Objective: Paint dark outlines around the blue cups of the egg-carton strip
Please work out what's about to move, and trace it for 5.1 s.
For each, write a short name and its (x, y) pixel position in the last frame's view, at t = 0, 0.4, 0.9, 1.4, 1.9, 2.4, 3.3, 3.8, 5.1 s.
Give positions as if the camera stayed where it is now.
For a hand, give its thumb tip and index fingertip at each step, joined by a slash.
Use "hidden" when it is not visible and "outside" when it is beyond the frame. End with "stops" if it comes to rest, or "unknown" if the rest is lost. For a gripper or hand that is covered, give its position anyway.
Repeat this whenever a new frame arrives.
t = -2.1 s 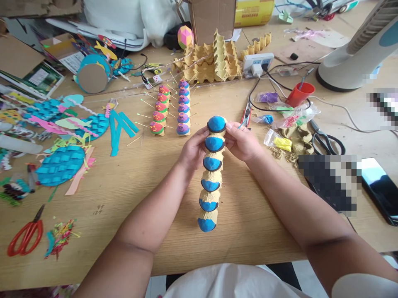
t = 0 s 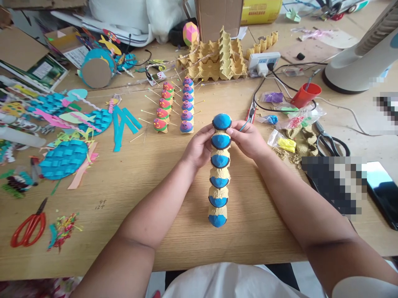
egg-carton strip with blue cups: (220, 171) (223, 170) (223, 169) (225, 167) (226, 170) (226, 171) (225, 173) stops
left hand: (217, 125)/(218, 125) (218, 123)/(219, 124) (216, 126)/(216, 125) (216, 126)/(216, 126) (218, 129)/(215, 129) (219, 130)/(219, 129) (219, 130)/(220, 130) (220, 131)/(221, 131) (223, 133)/(225, 131)
right hand: (227, 130)/(228, 134) (228, 129)/(228, 132) (232, 124)/(227, 124) (244, 105)/(239, 123) (225, 124)/(228, 126) (223, 130)/(230, 130) (223, 128)/(231, 128) (224, 126)/(232, 128) (227, 123)/(238, 127)

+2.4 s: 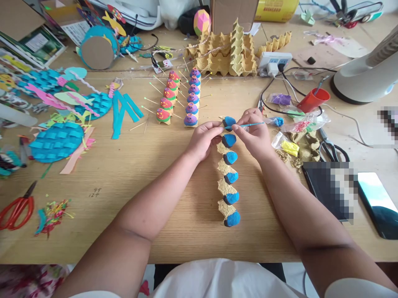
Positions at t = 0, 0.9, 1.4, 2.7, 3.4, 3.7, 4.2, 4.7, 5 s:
right hand: (230, 127)/(236, 127) (231, 125)/(238, 126) (232, 123)/(239, 126) (235, 120)/(244, 126) (233, 120)/(245, 126) (235, 120)/(244, 126) (232, 125)/(239, 127) (230, 125)/(238, 128) (229, 126)/(238, 129)

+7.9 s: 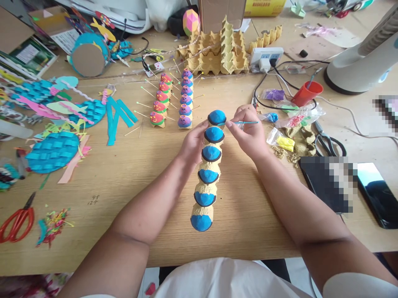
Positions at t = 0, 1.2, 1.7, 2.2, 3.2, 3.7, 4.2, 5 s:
egg-carton strip with blue cups: (210, 166) (204, 164) (201, 165) (197, 166) (194, 166) (196, 165) (202, 166) (208, 167)
left hand: (211, 114)/(218, 118) (208, 111)/(218, 120) (207, 109)/(218, 122) (207, 110)/(218, 123) (206, 111)/(215, 123) (206, 110)/(218, 123) (203, 110)/(217, 122) (209, 113)/(215, 117)
right hand: (226, 123)/(231, 125) (226, 123)/(230, 126) (227, 122)/(232, 124) (229, 122)/(235, 124) (234, 120)/(240, 124) (233, 122)/(238, 124) (227, 123)/(233, 126) (226, 124)/(232, 127)

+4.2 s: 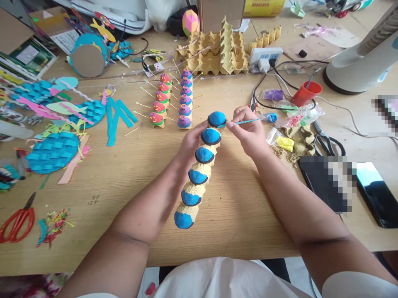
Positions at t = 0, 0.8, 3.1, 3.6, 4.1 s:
egg-carton strip with blue cups: (202, 166) (208, 167) (210, 165) (219, 164) (220, 165)
thin blue brush tool: (242, 122) (242, 123) (251, 117) (237, 120) (237, 120)
left hand: (203, 110)/(216, 122) (208, 114)/(214, 117) (207, 113)/(214, 119) (213, 117)/(217, 118) (217, 116)/(219, 119)
right hand: (227, 123)/(233, 127) (225, 124)/(232, 127) (238, 112)/(232, 114) (226, 120)/(226, 123) (227, 121)/(226, 123)

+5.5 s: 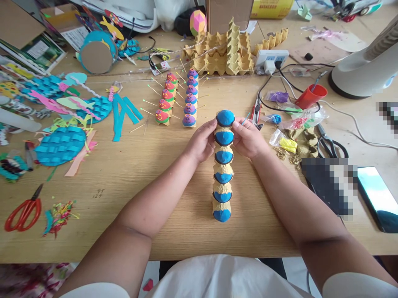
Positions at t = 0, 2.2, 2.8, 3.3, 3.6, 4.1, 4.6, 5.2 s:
left hand: (219, 113)/(224, 120) (217, 118)/(223, 124) (216, 111)/(224, 123) (215, 111)/(224, 121) (222, 114)/(225, 123) (226, 125)/(222, 125) stops
right hand: (233, 122)/(232, 124) (235, 113)/(237, 129) (236, 118)/(239, 130) (236, 120)/(234, 125) (235, 125)/(233, 128) (229, 129)/(232, 131) (229, 128)/(239, 132) (235, 126)/(232, 129)

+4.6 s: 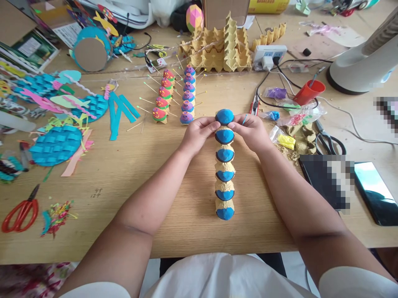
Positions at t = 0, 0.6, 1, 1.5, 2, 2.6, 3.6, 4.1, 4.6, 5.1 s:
left hand: (223, 122)/(220, 122) (221, 121)/(219, 121) (219, 116)/(218, 124) (217, 112)/(218, 125) (218, 115)/(217, 125) (213, 110)/(218, 122) (213, 111)/(219, 122) (212, 110)/(219, 119) (213, 110)/(219, 121) (223, 122)/(220, 119)
right hand: (227, 125)/(237, 129) (233, 122)/(230, 126) (237, 120)/(236, 128) (238, 118)/(240, 129) (237, 119)/(240, 130) (236, 119)/(240, 130) (235, 121)/(233, 127) (232, 123)/(231, 127) (229, 125)/(229, 128) (230, 123)/(229, 124)

